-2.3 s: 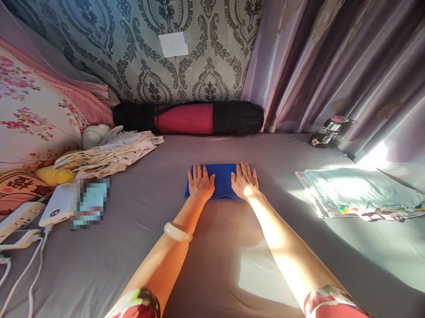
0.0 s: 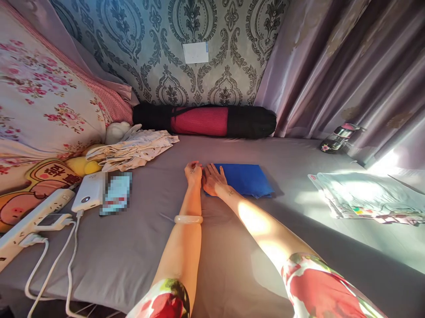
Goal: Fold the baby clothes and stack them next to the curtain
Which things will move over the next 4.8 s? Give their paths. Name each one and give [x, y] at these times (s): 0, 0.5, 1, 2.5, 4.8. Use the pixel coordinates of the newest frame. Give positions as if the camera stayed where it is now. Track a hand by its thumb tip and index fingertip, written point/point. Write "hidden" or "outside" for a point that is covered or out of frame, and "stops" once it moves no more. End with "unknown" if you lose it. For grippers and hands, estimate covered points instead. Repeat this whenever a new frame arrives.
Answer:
folded blue garment: [238, 179] [238, 179] [238, 179] [233, 179] [361, 178]
left hand: [196, 165]/[199, 160] [200, 164]/[202, 160] [225, 174]/[224, 166] [209, 169]/[206, 170] [377, 172]/[360, 172]
right hand: [203, 175]/[204, 166] [211, 171]/[209, 164] [231, 176]/[229, 167] [268, 171]/[266, 176] outside

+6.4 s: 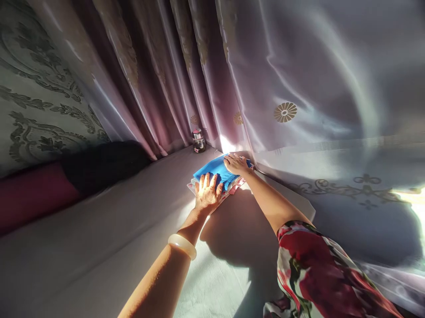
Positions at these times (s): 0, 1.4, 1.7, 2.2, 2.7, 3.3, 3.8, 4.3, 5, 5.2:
folded blue garment: [220, 171] [201, 187] stops
right hand: [225, 160]/[223, 159] [196, 179]/[195, 173] [196, 185]/[195, 178] [171, 196]/[167, 183] [83, 276]/[89, 260] [71, 294]/[81, 271] [73, 292]/[82, 269] [76, 290]/[85, 268] [77, 290]/[80, 271] [71, 282]/[73, 264]

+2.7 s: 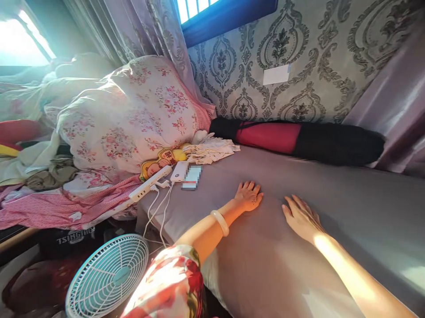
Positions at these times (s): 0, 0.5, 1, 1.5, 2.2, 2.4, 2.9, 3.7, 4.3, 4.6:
white printed long-sleeve baby shirt: [212, 150] [212, 150] [212, 150] [214, 145] [255, 148] [273, 159] [300, 178] [341, 203] [334, 221] [330, 218]
left hand: [263, 194]/[260, 186] [229, 168]/[232, 168] [190, 150]/[185, 147] [201, 134]/[201, 135] [248, 126]/[244, 132] [267, 136]/[263, 142] [306, 155]/[300, 160] [328, 176]/[310, 179] [341, 180]/[313, 191] unknown
right hand: [286, 206]/[283, 198] [282, 209]/[282, 200] [282, 209]/[282, 200] [281, 209]/[282, 200] [282, 209]/[281, 200] [290, 205]/[288, 195] [321, 187]/[318, 184] [413, 182]/[399, 203] [339, 208]/[328, 193] [353, 196]/[348, 195]

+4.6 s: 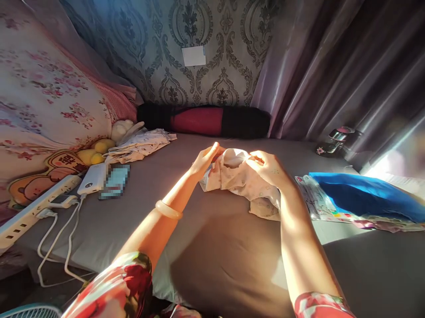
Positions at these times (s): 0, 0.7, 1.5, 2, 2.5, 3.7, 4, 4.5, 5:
white printed long-sleeve baby shirt: [240, 180] [252, 178] [228, 170] [213, 175] [229, 128] [222, 135] [225, 134] [223, 142] [208, 176]
right hand: [247, 160]/[246, 160] [261, 157]/[257, 154] [249, 157]/[245, 153] [254, 139]/[262, 140] [269, 95]/[263, 98] [261, 100]/[257, 103] [265, 103]/[256, 102] [266, 104]/[264, 105] [271, 114]/[269, 119]

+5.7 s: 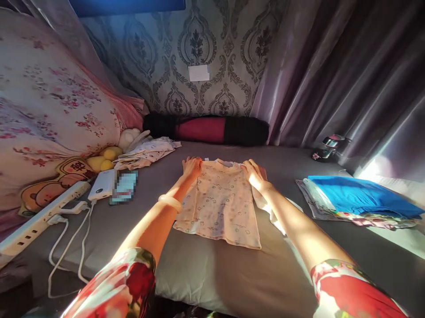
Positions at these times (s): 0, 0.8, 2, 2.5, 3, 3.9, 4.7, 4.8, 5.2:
white printed long-sleeve baby shirt: [222, 201] [223, 209] [224, 194] [224, 189] stops
left hand: [200, 163]/[202, 165] [213, 167]/[213, 170] [216, 164]/[216, 162] [244, 198]/[241, 201] [250, 225]/[247, 226] [257, 215]/[255, 222] [251, 215]/[254, 207] [252, 216]/[256, 207] [259, 223]/[259, 211]
right hand: [242, 165]/[242, 168] [232, 170]/[232, 170] [246, 162]/[245, 161] unknown

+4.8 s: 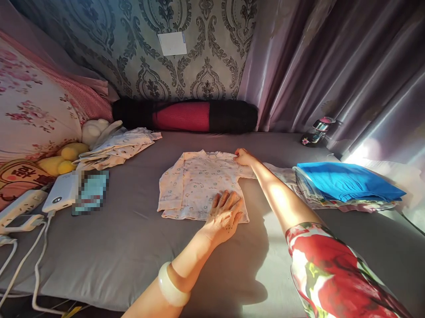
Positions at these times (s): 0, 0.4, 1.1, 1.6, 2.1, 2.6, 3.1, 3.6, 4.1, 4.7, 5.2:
left hand: [239, 213]/[243, 202] [246, 220]/[246, 207] [245, 219]/[242, 223] [245, 217]/[244, 221] [214, 202]/[214, 189] [211, 202]/[209, 193] [169, 202]/[173, 200] [135, 165]/[138, 166] [136, 155]/[136, 156] [174, 173]/[179, 172] [172, 169]/[176, 171]
right hand: [234, 158]/[234, 156] [235, 157]/[233, 154] [245, 175]/[239, 177] [245, 174]/[242, 177] [220, 187]/[217, 177] [219, 191]/[218, 179] [210, 187]/[211, 177] [181, 207]/[180, 194] [169, 233]/[161, 221] [171, 232]/[163, 220] [174, 221]/[162, 208]

